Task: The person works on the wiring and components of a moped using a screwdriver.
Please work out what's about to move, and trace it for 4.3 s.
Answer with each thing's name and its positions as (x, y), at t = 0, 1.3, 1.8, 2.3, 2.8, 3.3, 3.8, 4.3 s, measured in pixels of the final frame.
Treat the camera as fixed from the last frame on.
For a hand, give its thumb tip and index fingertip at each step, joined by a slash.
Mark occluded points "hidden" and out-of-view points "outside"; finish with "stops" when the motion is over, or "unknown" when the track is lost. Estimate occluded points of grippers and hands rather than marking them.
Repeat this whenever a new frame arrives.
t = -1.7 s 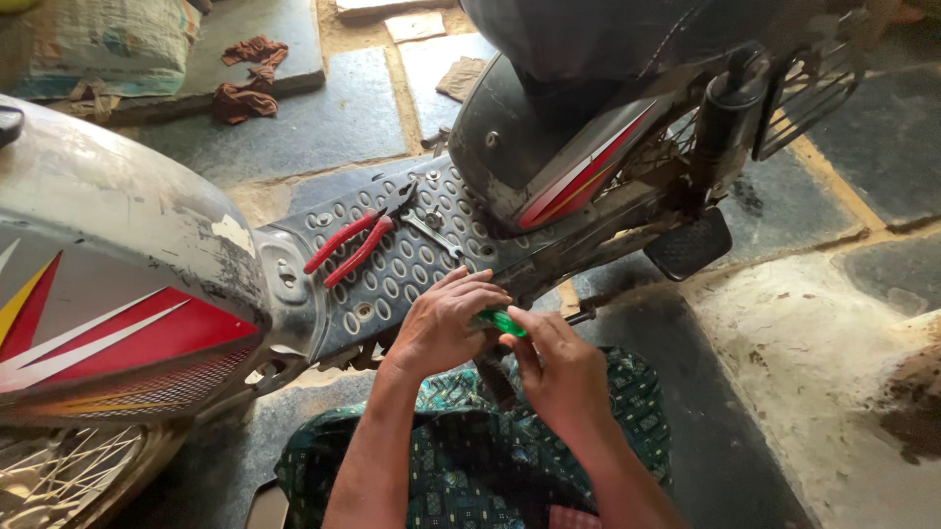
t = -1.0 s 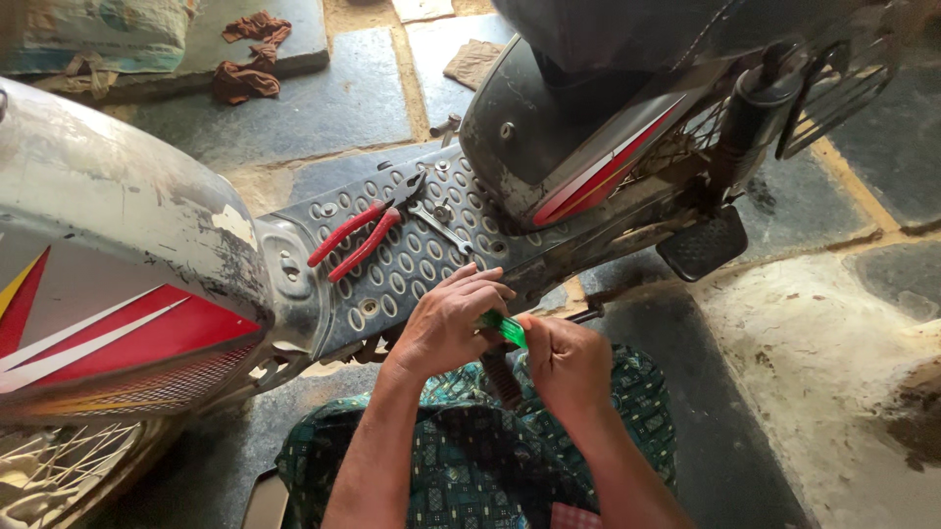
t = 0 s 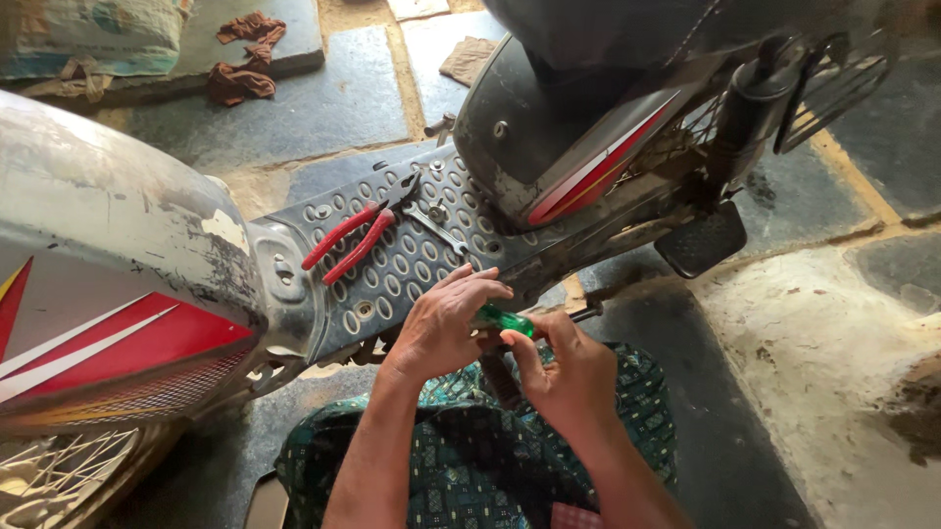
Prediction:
green-handled screwdriver: (509, 320) (514, 333) (504, 330) (520, 308) (528, 312) (543, 336) (541, 339) (531, 355)
left hand: (498, 334)/(504, 290) (499, 338)/(509, 311) (495, 334)/(512, 306) (491, 316)/(501, 278) (512, 329)/(519, 294) (518, 347)/(530, 317) (511, 340)/(529, 322) (511, 350)/(529, 333)
right hand: (508, 334)/(529, 324) (512, 354)/(518, 315) (510, 355)/(504, 329) (541, 330)/(541, 302) (544, 330)/(551, 309) (557, 349)/(570, 330) (546, 354)/(560, 335) (531, 380)/(548, 366)

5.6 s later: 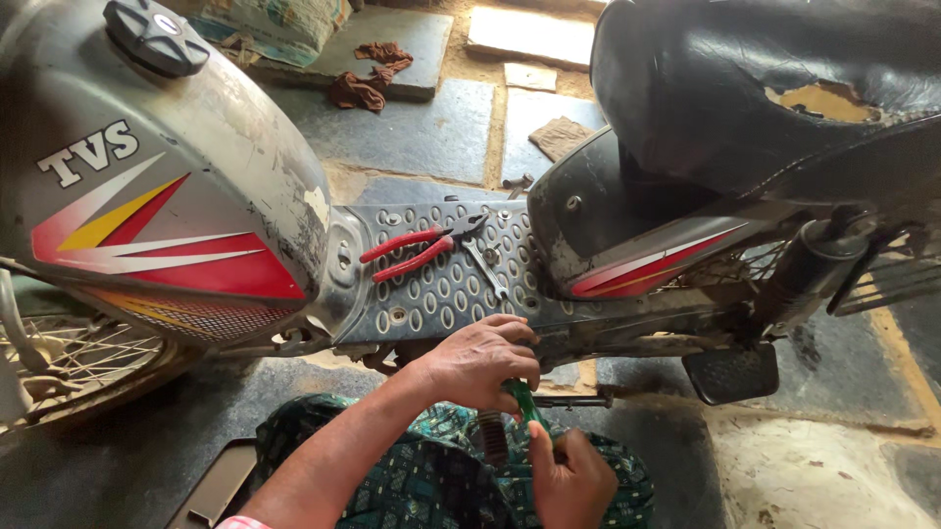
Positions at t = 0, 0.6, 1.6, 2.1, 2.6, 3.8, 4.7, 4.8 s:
green-handled screwdriver: (526, 404) (533, 416) (502, 396) (501, 375) (496, 374) (485, 372) (484, 362) (486, 360)
left hand: (514, 417)/(526, 388) (518, 425)/(521, 399) (496, 401)/(504, 378) (495, 377)/(513, 354) (490, 388)/(510, 356) (475, 376)/(500, 348) (493, 363)/(485, 345) (491, 358)/(483, 344)
right hand: (533, 428)/(556, 460) (562, 423)/(569, 460) (502, 414)/(519, 398) (502, 389)/(519, 360) (487, 381)/(509, 368) (468, 370)/(492, 360) (476, 367)/(487, 338) (486, 375)/(493, 339)

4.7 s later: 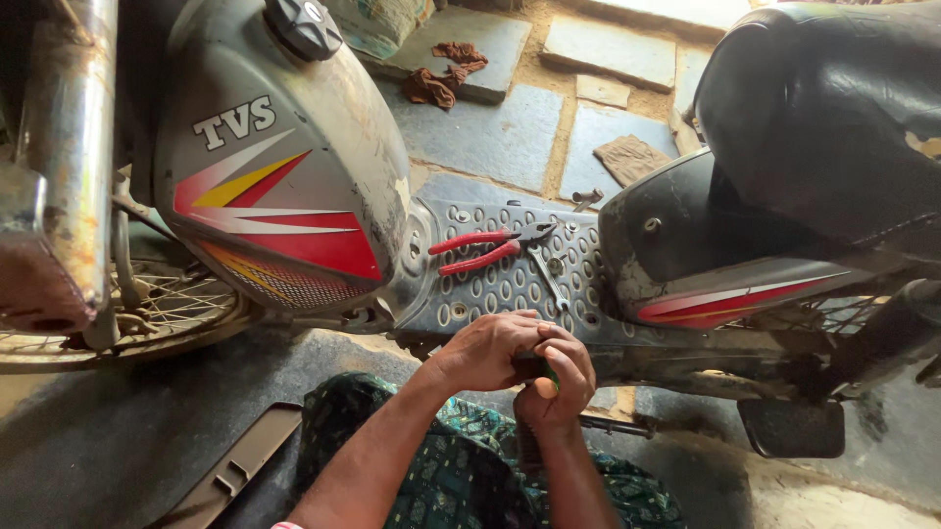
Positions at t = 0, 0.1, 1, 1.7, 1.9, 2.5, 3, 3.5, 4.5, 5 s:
green-handled screwdriver: (545, 372) (548, 370) (539, 369) (530, 360) (526, 359) (540, 364) (548, 364) (539, 355) (545, 362) (545, 360)
left hand: (545, 373)/(540, 354) (543, 368)/(536, 352) (538, 376)/(545, 352) (537, 375)/(548, 352) (533, 375)/(547, 353) (537, 367)/(551, 344) (527, 372)/(550, 347) (542, 370)/(552, 345) (524, 373)/(559, 334) (538, 371)/(544, 336)
right hand: (537, 375)/(551, 348) (545, 385)/(556, 349) (537, 377)/(545, 346) (524, 369)/(527, 335) (528, 361)/(529, 339) (511, 348)/(551, 348) (539, 377)/(558, 337) (542, 370)/(548, 340) (533, 373)/(563, 343) (538, 370)/(556, 351)

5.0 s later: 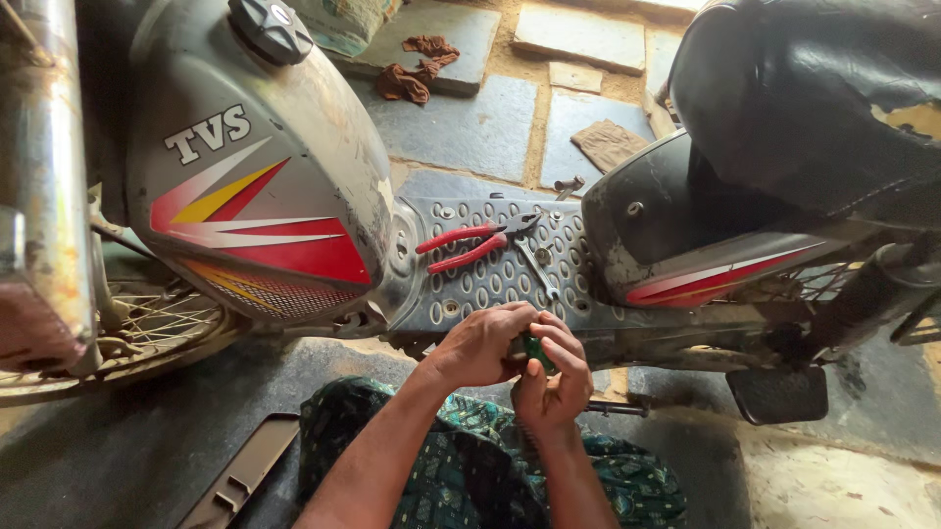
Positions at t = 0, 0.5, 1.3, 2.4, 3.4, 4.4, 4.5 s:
right hand: (531, 361)/(547, 341) (523, 345)/(558, 346) (543, 360)/(539, 332) (519, 342)/(558, 345) (551, 360)/(560, 338) stops

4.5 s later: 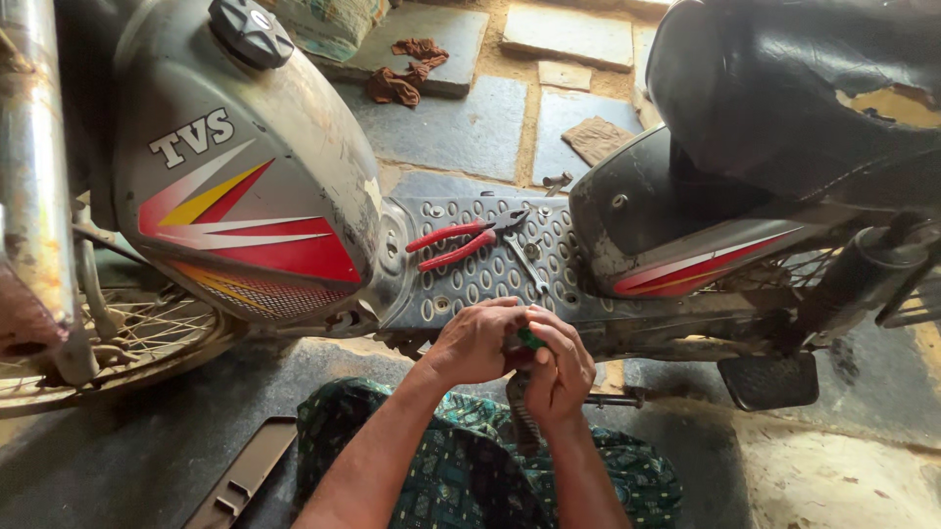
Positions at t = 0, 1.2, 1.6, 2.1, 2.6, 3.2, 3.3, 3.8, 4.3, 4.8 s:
right hand: (542, 345)/(534, 322) (550, 353)/(547, 317) (538, 340)/(536, 319) (502, 342)/(546, 341) (528, 351)/(534, 320) (515, 343)/(553, 340) (513, 345)/(555, 342) (510, 350)/(551, 337) (534, 341)/(537, 325) (526, 342)/(550, 341)

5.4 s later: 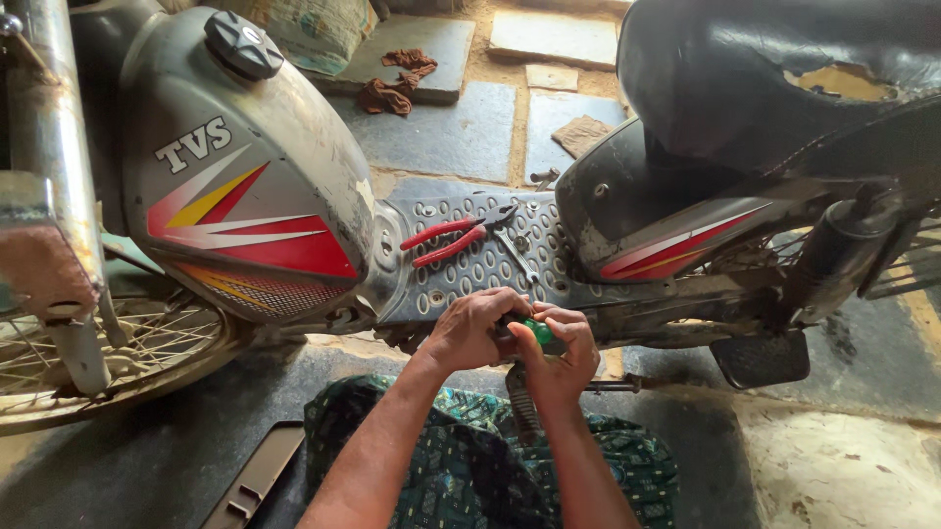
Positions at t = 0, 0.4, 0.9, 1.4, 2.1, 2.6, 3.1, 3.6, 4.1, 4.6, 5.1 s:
right hand: (511, 324)/(550, 328) (508, 332)/(546, 328) (534, 327)/(524, 311) (503, 335)/(530, 319) (507, 359)/(526, 314) (518, 345)/(525, 320) (500, 351)/(539, 342) (516, 344)/(531, 303) (523, 337)/(523, 311) (510, 336)/(548, 327) (542, 335)/(539, 306)

